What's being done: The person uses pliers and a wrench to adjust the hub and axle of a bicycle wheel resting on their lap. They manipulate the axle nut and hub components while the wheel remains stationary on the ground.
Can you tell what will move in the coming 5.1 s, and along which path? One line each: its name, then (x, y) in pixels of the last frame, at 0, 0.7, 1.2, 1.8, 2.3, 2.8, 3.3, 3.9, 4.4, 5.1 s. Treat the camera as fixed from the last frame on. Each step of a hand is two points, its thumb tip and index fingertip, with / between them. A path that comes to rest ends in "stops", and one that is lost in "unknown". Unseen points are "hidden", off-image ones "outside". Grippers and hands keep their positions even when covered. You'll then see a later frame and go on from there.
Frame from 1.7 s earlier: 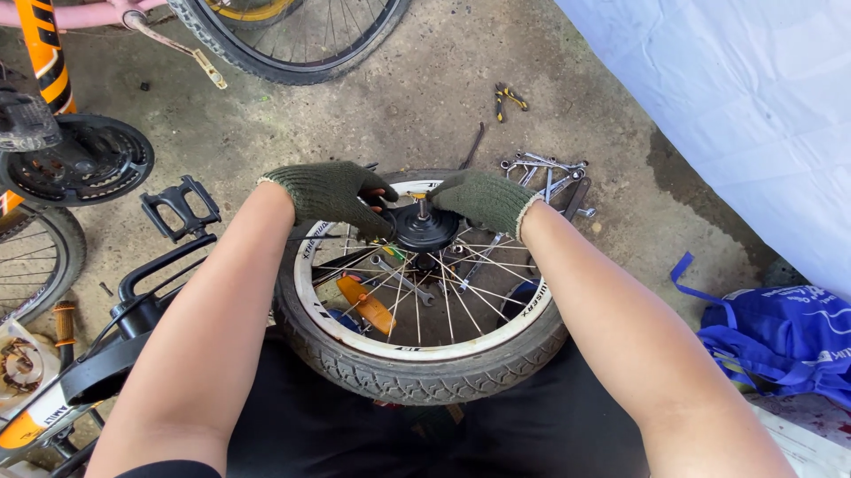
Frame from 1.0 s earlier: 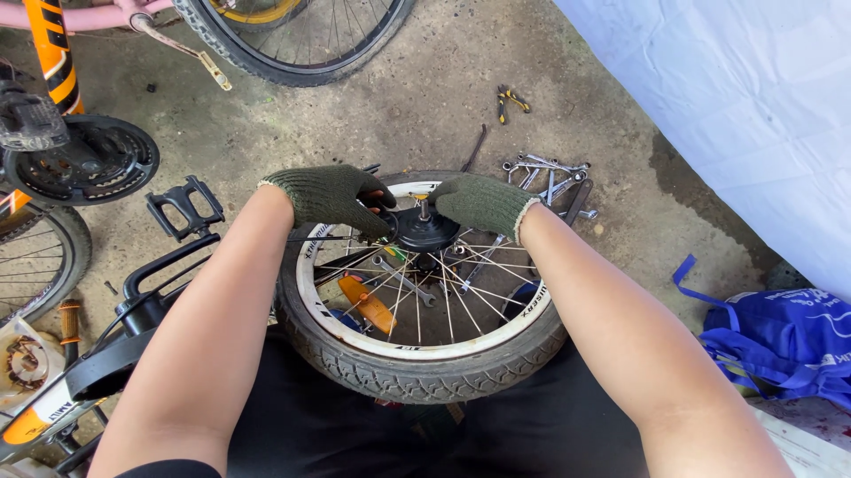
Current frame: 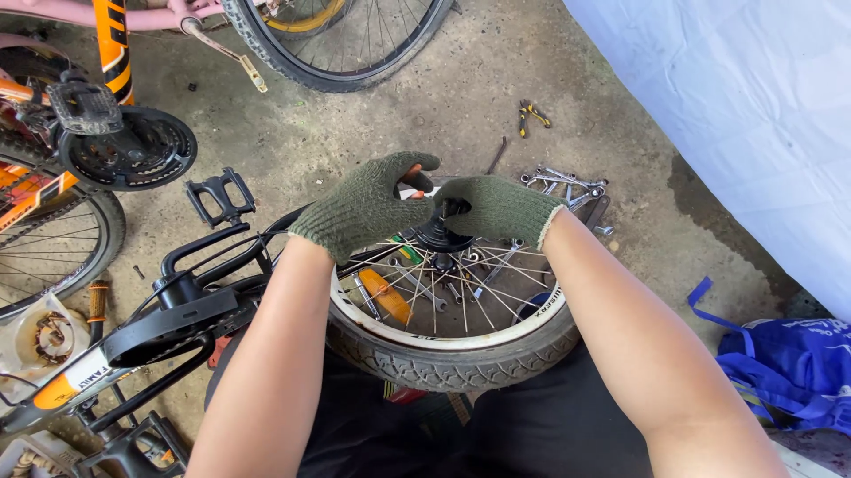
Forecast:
orange-handled pliers: (415, 181) (428, 184) (427, 182) (421, 177) (429, 154) (443, 161) (446, 166) stops
left hand: (424, 202)/(434, 166) (435, 200)/(437, 174) (434, 196)/(430, 178) (428, 187)/(432, 169) (431, 98)/(453, 98) (443, 110)/(468, 112) (454, 116)/(480, 122) (458, 116)/(483, 116) (464, 132)/(487, 117) (468, 136)/(493, 119)
right hand: (444, 228)/(445, 210) (443, 224)/(439, 189) (443, 211)/(437, 181) (440, 225)/(441, 182) (459, 205)/(453, 195) (449, 223)/(461, 220) stops

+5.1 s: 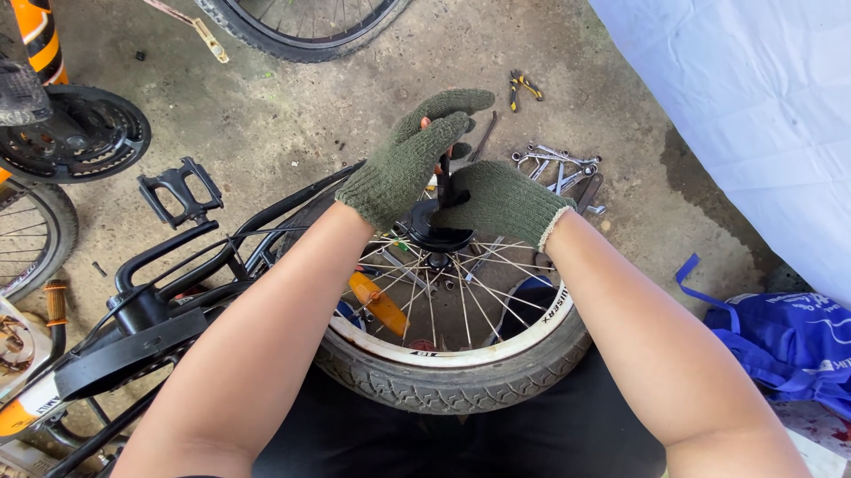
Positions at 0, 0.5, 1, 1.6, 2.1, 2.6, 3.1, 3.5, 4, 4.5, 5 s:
orange-handled pliers: (443, 162) (441, 159) (439, 156) (443, 150) (439, 149) (439, 149) (441, 151) (445, 152) (445, 153) (444, 153) (461, 147)
left hand: (461, 125)/(488, 103) (452, 115)/(460, 75) (438, 100)/(453, 87) (437, 84)/(465, 93) (419, 88)/(455, 103) (425, 96)/(448, 113) (423, 90)/(455, 97) (427, 90)/(458, 96) (430, 97)/(458, 94) (434, 94)/(460, 97) (457, 94)/(474, 108)
right hand: (440, 217)/(453, 211) (440, 218)/(453, 211) (446, 213)/(452, 209) (429, 220)/(453, 215) (430, 212)/(444, 209) (435, 215)/(456, 219) (455, 227)/(458, 218) (460, 218)/(441, 203) (453, 221)/(458, 204) (455, 221)/(441, 197) (431, 191)/(432, 126)

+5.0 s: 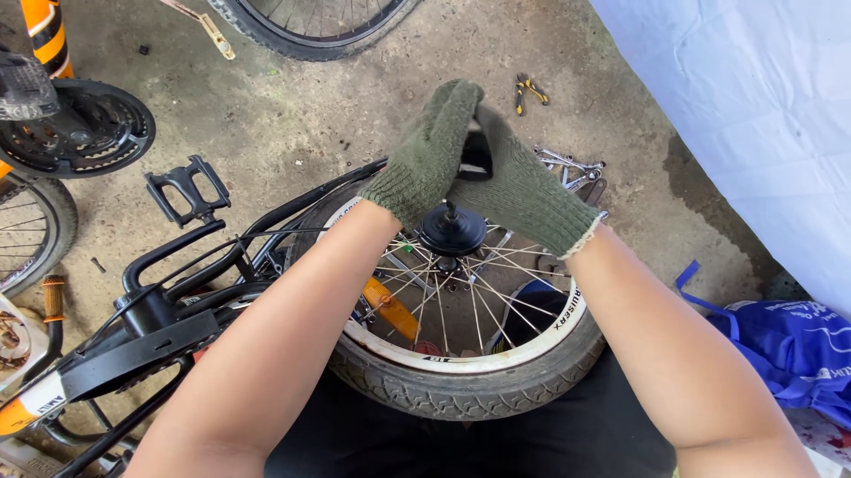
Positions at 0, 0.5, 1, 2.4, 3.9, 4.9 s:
white-rimmed bicycle wheel with black hub: (448, 275) (448, 275) (454, 271) (459, 274) stops
orange-handled pliers: (468, 146) (465, 139) (470, 145) (470, 138) (463, 165) (526, 133)
left hand: (466, 93)/(481, 107) (444, 130)/(439, 78) (446, 228)/(456, 174) (465, 227)/(468, 185) (423, 205)/(439, 162) (522, 168)/(525, 150)
right hand: (437, 191)/(439, 125) (446, 176)/(450, 99) (463, 141)/(458, 97) (464, 129)/(461, 107) (478, 100)/(463, 97) (574, 69)/(515, 49)

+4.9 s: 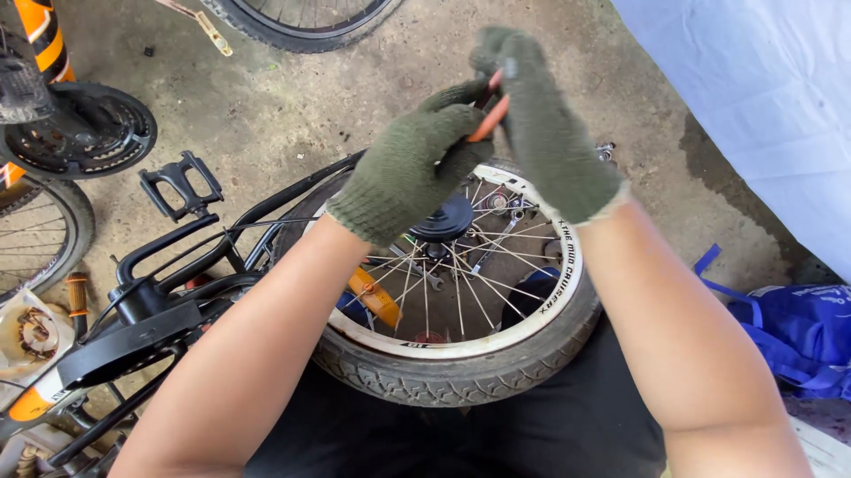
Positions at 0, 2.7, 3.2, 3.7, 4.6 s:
white-rimmed bicycle wheel with black hub: (437, 259) (442, 232) (431, 246) (436, 272) (459, 281)
orange-handled pliers: (487, 117) (397, 117) (388, 121) (385, 116) (411, 126)
long silver offset ring wrench: hidden hidden hidden (752, 393) (540, 128)
left hand: (486, 153)/(489, 135) (408, 149)/(403, 141) (407, 157)/(399, 151) (406, 149)/(397, 143) (436, 159)/(420, 150)

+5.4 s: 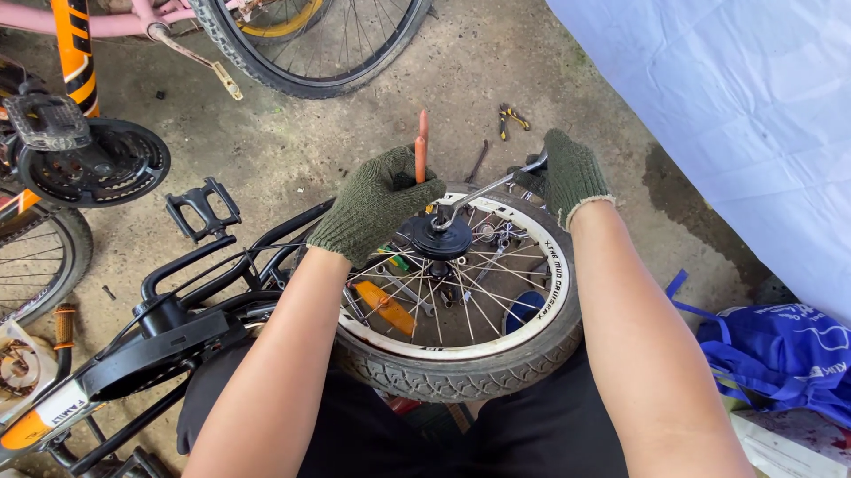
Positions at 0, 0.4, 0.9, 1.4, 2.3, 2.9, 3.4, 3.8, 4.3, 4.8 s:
orange-handled pliers: (422, 159) (429, 156) (423, 158) (438, 164) (443, 158) (456, 164) (452, 172) (452, 168) (452, 144) (452, 145)
long silver offset ring wrench: (489, 189) (489, 195) (490, 194) (471, 193) (481, 177) (484, 176) (487, 174) (488, 175) (483, 185) (491, 184)
left hand: (439, 195)/(430, 185) (448, 195)/(439, 184) (439, 172)/(428, 174) (452, 183)/(438, 185) (463, 178)/(458, 182) (464, 136)/(466, 165) (446, 136)/(466, 154) (458, 142)/(461, 113) (473, 126)/(471, 119) (477, 131)/(483, 128)
right hand: (520, 181)/(545, 160) (545, 159)/(537, 160) (517, 170)/(532, 158) (488, 170)/(508, 149) (499, 148)/(515, 126) (499, 150)/(514, 130) (500, 146)/(517, 128) (503, 148)/(517, 129) (497, 164)/(508, 152) (507, 158)/(513, 151)

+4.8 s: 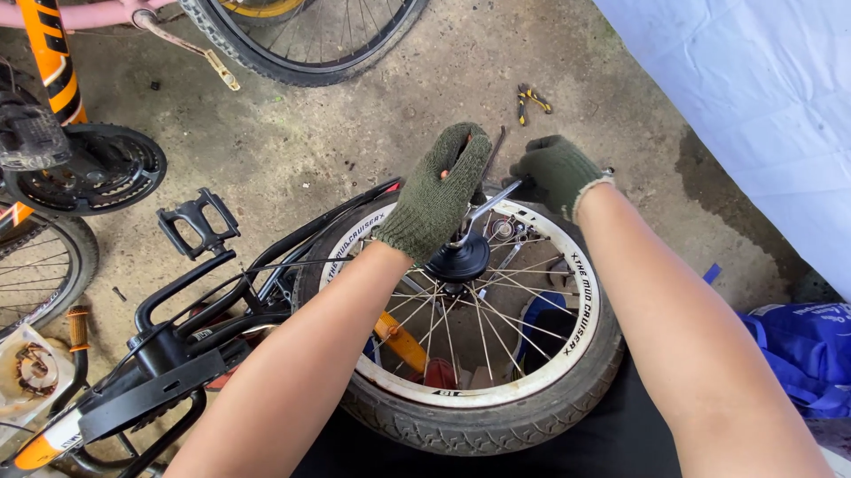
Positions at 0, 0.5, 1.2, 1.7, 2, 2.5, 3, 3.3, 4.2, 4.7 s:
orange-handled pliers: (453, 165) (447, 171) (440, 172) (443, 178) (449, 181) (442, 183) (451, 171) (456, 163) (450, 155) (454, 153)
long silver offset ring wrench: (497, 199) (508, 202) (455, 232) (454, 241) (455, 247) (427, 167) (404, 173) (404, 173) (419, 200) (415, 201)
left hand: (483, 151)/(488, 143) (481, 144)/(492, 138) (471, 151)/(482, 145) (473, 157)/(483, 149) (479, 163)/(490, 152) (484, 154)/(486, 135) (462, 142)/(483, 153) (467, 159)/(476, 160) (433, 204)/(424, 189) (420, 205)/(405, 201)
right hand: (514, 164)/(520, 154) (543, 160)/(538, 162) (479, 170)/(485, 164) (476, 170)/(478, 159) (482, 202)/(483, 187) (470, 147)/(470, 127) (489, 149)/(473, 124) (428, 206)/(462, 115) (430, 170)/(436, 137) (444, 160)/(442, 144)

